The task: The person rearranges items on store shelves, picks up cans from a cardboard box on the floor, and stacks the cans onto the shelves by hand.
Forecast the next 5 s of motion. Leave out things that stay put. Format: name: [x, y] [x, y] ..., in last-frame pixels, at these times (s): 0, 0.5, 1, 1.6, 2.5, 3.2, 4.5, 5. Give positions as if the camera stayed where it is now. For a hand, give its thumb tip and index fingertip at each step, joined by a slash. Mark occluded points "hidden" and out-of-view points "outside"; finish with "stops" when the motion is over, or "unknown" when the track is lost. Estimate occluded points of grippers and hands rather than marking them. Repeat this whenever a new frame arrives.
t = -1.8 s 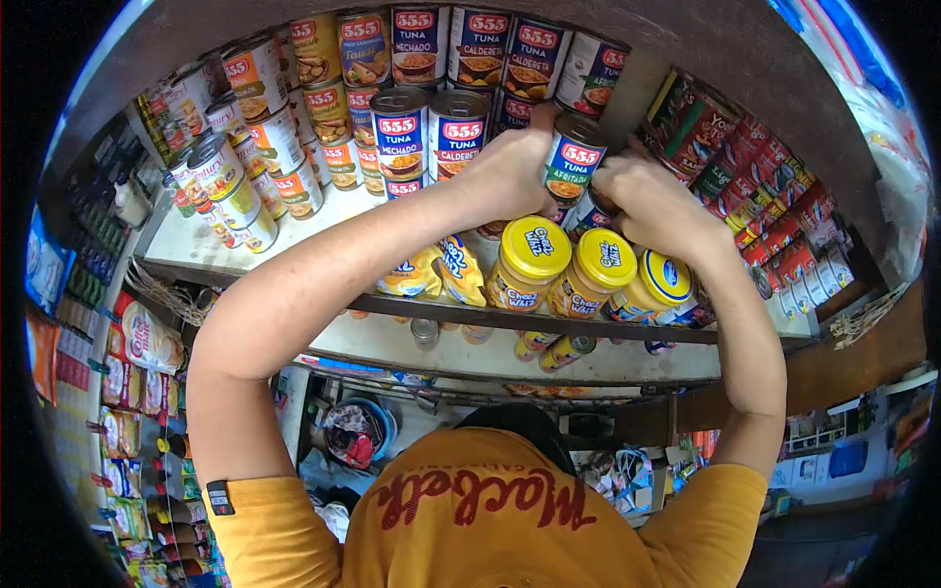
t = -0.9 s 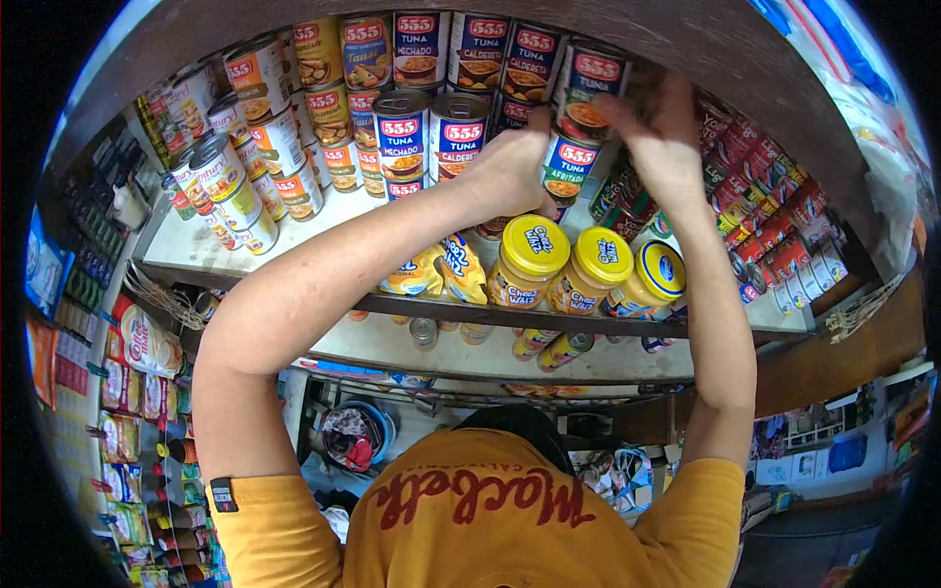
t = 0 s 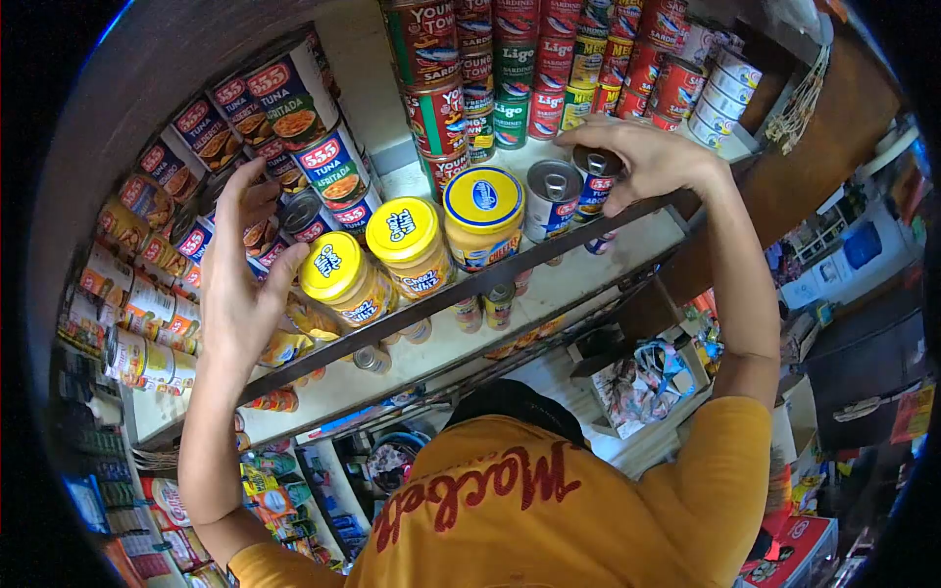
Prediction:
blue 555 tuna adobo can: [551, 200] [557, 184] [363, 163] [376, 185] [372, 174] [383, 153] [362, 170] [362, 170]
blue 555 tuna adobo can: [594, 179] [594, 179] [594, 179] [594, 179] [594, 179] [594, 179] [404, 124] [366, 114]
left hand: [298, 247]/[261, 162] [404, 361]/[408, 348] [428, 332]/[432, 317] stops
right hand: [616, 206]/[566, 143] [589, 187]/[545, 144] [405, 160]/[372, 126] [409, 166]/[384, 167] [368, 211]/[403, 221] [404, 206]/[397, 205] [448, 132]/[390, 69] [379, 116]/[366, 109]

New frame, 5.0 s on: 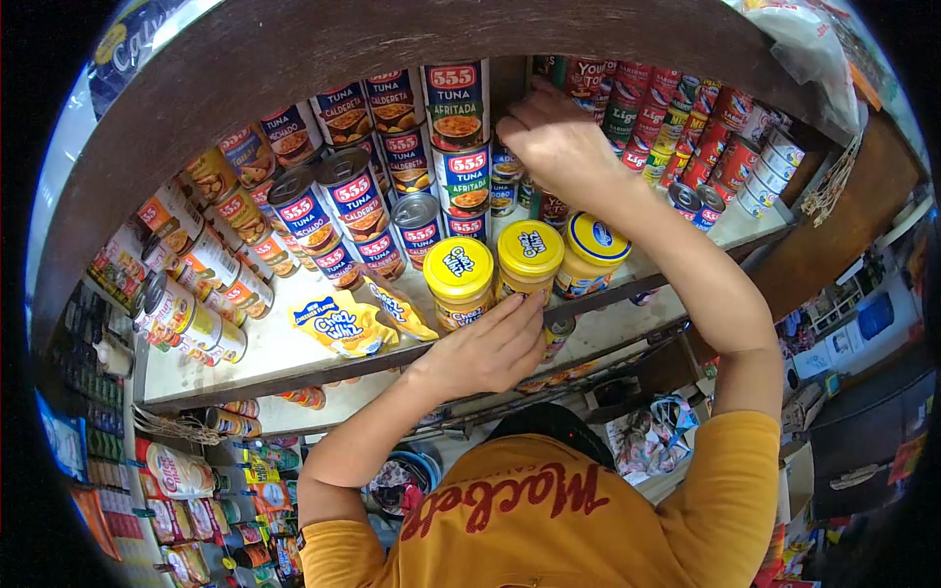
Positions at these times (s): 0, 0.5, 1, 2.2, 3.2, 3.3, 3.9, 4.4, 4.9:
blue 555 tuna adobo can: [681, 203] [681, 203] [681, 203] [676, 168] [510, 86] [508, 87] [512, 78] stops
blue 555 tuna adobo can: [707, 210] [707, 210] [707, 210] [707, 210] [707, 210] [707, 210] [705, 215] [704, 217] [610, 171]
left hand: [522, 349]/[530, 335] [524, 348]/[534, 336] [525, 346]/[535, 333] [524, 349]/[533, 335] [525, 349]/[535, 335] [526, 348]/[535, 334] [523, 349]/[533, 334] [524, 347]/[537, 334] [496, 334]/[501, 322]
right hand: [522, 143]/[513, 134] [514, 134]/[508, 123] [518, 138]/[510, 120] [690, 201]/[688, 129] [521, 59]/[508, 22] [516, 56]/[505, 22] [610, 113]/[579, 85] [698, 215]/[699, 186] [636, 184]/[643, 120]

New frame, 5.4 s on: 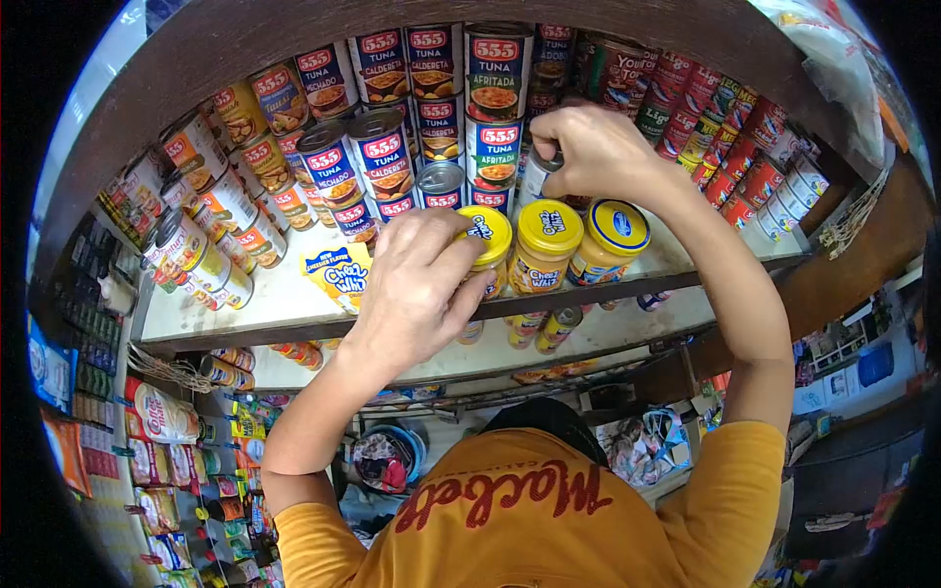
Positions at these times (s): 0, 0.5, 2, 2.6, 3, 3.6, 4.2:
left hand: [479, 277]/[474, 250] [476, 282]/[477, 251] [490, 269]/[491, 186] [352, 316]/[310, 214] [355, 306]/[327, 216] [570, 379]/[595, 360] [611, 412]/[631, 405]
right hand: [558, 183]/[563, 154] [541, 175]/[557, 180] [601, 273]/[610, 195] [420, 270]/[396, 211] [421, 247]/[403, 229] [731, 376]/[740, 354] [651, 523]/[662, 514]

